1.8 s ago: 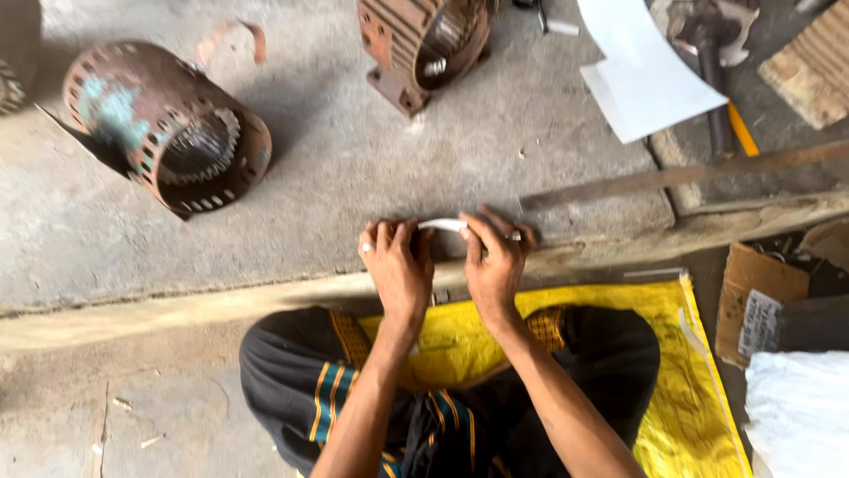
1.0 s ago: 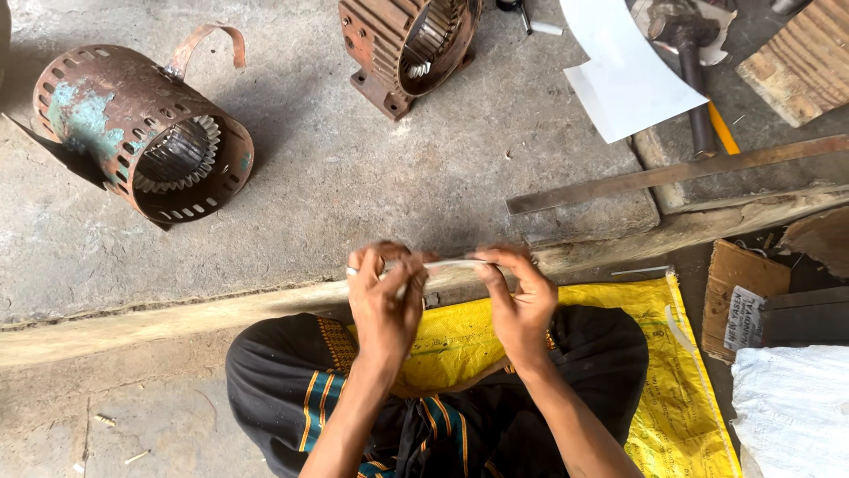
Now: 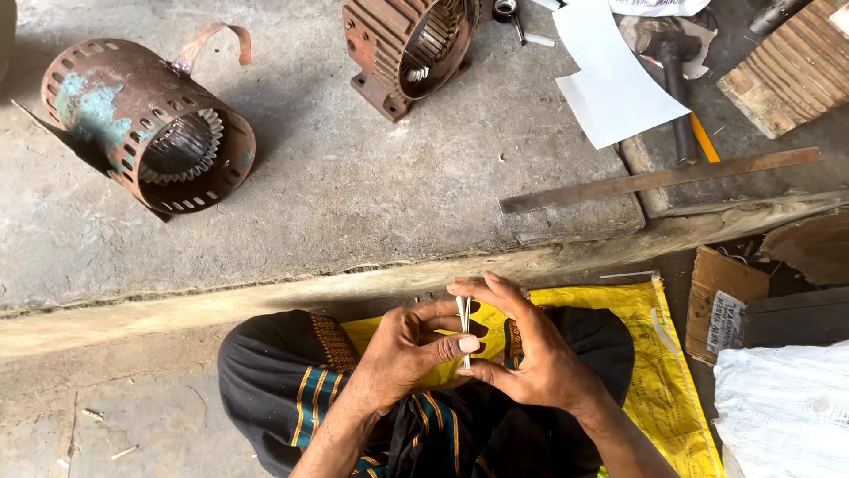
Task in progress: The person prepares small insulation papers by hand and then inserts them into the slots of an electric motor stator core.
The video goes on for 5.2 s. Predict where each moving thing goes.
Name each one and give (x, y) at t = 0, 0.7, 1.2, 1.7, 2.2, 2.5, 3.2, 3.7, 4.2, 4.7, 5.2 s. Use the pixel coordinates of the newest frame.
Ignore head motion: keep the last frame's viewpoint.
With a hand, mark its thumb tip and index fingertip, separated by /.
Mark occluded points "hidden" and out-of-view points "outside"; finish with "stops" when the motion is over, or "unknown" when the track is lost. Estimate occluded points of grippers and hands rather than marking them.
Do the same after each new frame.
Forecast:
single small white insulation paper: hidden hidden hidden hidden (401, 366) (397, 367) (438, 366) (458, 369) (469, 382) (470, 387) (501, 361)
left hand: (471, 343)/(477, 319) (473, 345)/(479, 323) (477, 340)/(481, 321) (474, 352)/(493, 348) (423, 333)/(417, 329) (392, 378)/(377, 362) (436, 378)/(431, 374) (455, 390)/(449, 385) (473, 361)/(469, 361) (464, 358)/(466, 366) (474, 376)/(474, 370)
right hand: (463, 370)/(488, 271) (469, 377)/(496, 273) (474, 381)/(499, 269) (494, 354)/(490, 275) (491, 328)/(491, 323) (481, 346)/(483, 343) (459, 362)/(450, 358) (470, 360)/(464, 357) (486, 371)/(484, 372) (540, 366)/(528, 371) (528, 352)/(523, 352)

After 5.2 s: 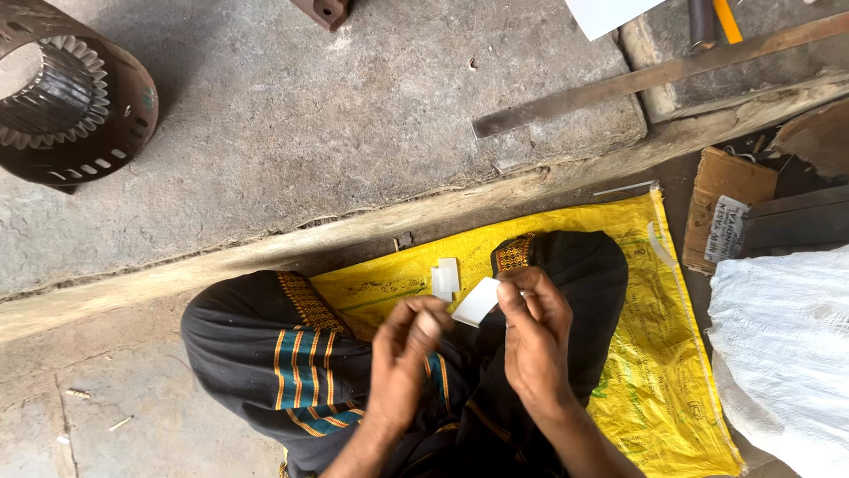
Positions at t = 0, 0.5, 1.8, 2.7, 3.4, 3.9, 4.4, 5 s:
single small white insulation paper: (478, 301) (459, 335) (450, 344) (459, 350) (469, 357) (470, 355) (460, 354) (471, 319)
left hand: (446, 324)/(447, 314) (441, 316)/(444, 301) (435, 319)/(436, 323) (455, 341)/(455, 328) (454, 351)/(456, 332) (459, 360)/(460, 335) (451, 338)/(441, 321) (459, 331)/(457, 316)
right hand: (508, 289)/(502, 289) (474, 362)/(471, 334) (493, 347)/(498, 315) (476, 338)/(477, 330) (476, 349)/(479, 332) (484, 339)/(486, 334) (485, 337)/(489, 329) (484, 339)/(484, 322)

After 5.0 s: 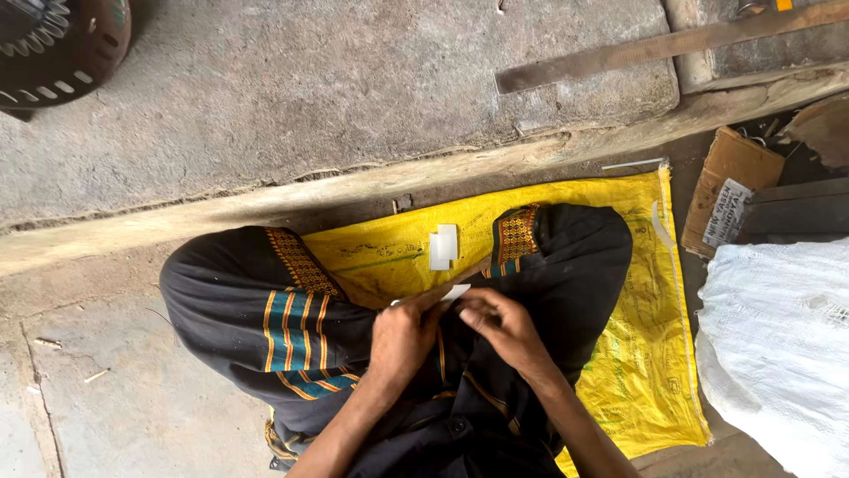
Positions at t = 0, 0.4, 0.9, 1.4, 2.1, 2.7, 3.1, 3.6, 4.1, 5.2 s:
single small white insulation paper: (452, 293) (453, 289) (470, 303) (464, 327) (465, 340) (470, 345) (472, 351) (472, 354) (473, 357) (473, 346)
left hand: (441, 305)/(440, 290) (449, 306)/(445, 287) (481, 351)/(464, 298) (454, 325)/(453, 308) (451, 335)/(453, 316) (458, 339)/(461, 325) (461, 344)/(462, 325) (463, 344)/(463, 329) (462, 350)/(465, 333) (460, 350)/(470, 328)
right hand: (465, 313)/(463, 296) (470, 297)/(482, 261) (475, 294)/(471, 271) (479, 314)/(479, 307) (476, 334)/(477, 311) (486, 337)/(486, 319) (486, 338)/(488, 324) (486, 339)/(489, 325) (488, 340)/(489, 328) (487, 338)/(487, 333)

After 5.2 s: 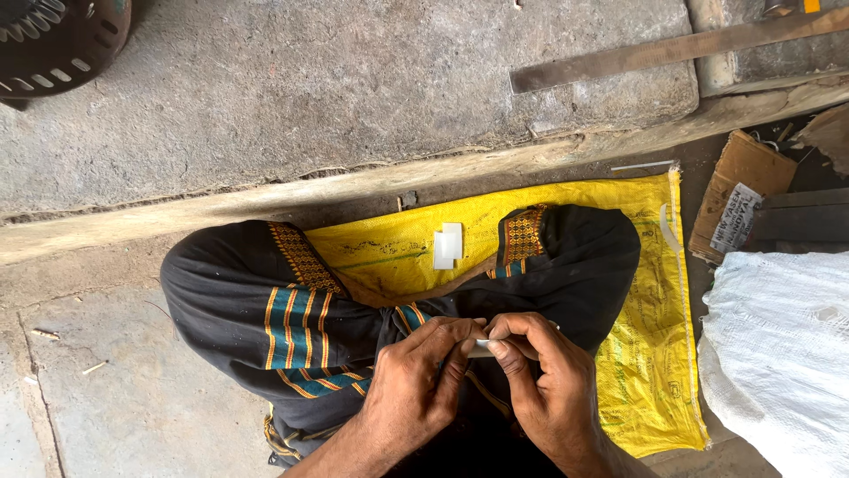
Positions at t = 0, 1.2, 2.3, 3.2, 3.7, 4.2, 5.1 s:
single small white insulation paper: (480, 348) (482, 355) (470, 347) (476, 362) (468, 368) stops
left hand: (467, 351)/(478, 330) (472, 356)/(474, 336) (448, 338)/(445, 337) (469, 366)/(478, 342) (463, 346)/(462, 344) (464, 358)/(467, 346) (470, 361)/(473, 346)
right hand: (494, 340)/(494, 334) (494, 341)/(489, 332) (481, 363)/(474, 342) (495, 343)/(488, 343) (494, 353)/(486, 345) (496, 344)/(497, 349) (494, 366)/(493, 340)

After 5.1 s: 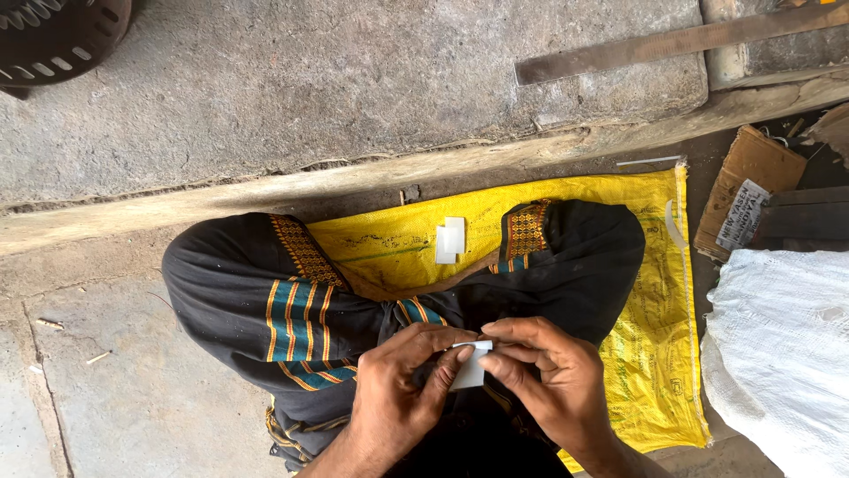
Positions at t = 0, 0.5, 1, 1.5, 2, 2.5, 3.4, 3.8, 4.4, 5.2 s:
single small white insulation paper: (470, 365) (476, 366) (476, 367) (475, 367) (475, 370) (476, 375) (473, 367) (479, 368) (502, 366) (487, 371)
left hand: (468, 354)/(471, 339) (470, 362)/(473, 343) (469, 363)/(472, 345) (470, 362)/(468, 346) (470, 366)/(469, 349) (473, 363)/(473, 352) (470, 361)/(467, 345) (465, 373)/(468, 356) (448, 365)/(458, 344) (473, 361)/(473, 350)
right hand: (491, 361)/(491, 335) (492, 352)/(494, 339) (490, 353)/(493, 340) (489, 357)/(492, 343) (491, 356)/(495, 347) (493, 359)/(496, 349) (486, 349)/(490, 337) (492, 356)/(484, 343) (524, 344)/(517, 334) (494, 354)/(493, 346)

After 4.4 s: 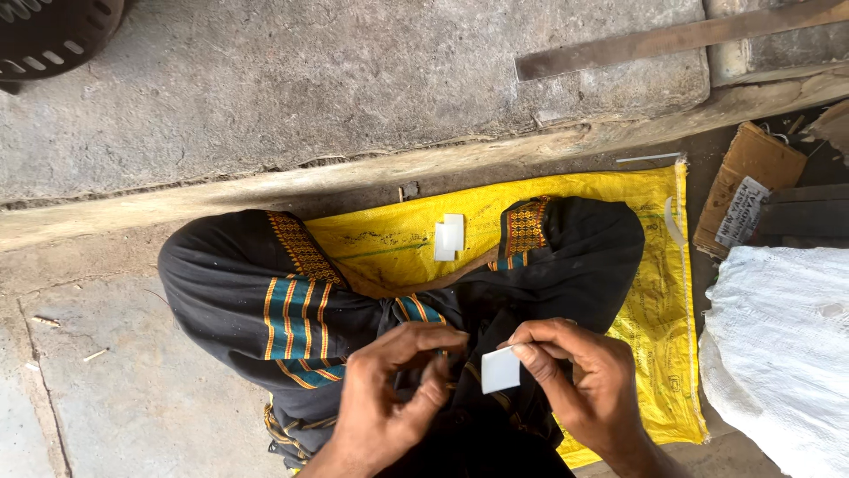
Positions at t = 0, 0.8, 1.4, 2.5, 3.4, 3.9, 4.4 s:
single small white insulation paper: (500, 369) (486, 374) (457, 344) (465, 351) (471, 366) (467, 365) (474, 369)
left hand: (446, 368)/(456, 347) (471, 364)/(471, 353) (438, 352)/(440, 330) (438, 316)/(457, 315) (455, 364)/(465, 340) (454, 358)/(462, 342) (463, 363)/(465, 347)
right hand: (523, 347)/(515, 337) (492, 356)/(491, 349) (468, 343)/(475, 335) (485, 336)/(481, 321) (489, 355)/(493, 353) (484, 356)/(482, 342) (485, 352)/(490, 341)

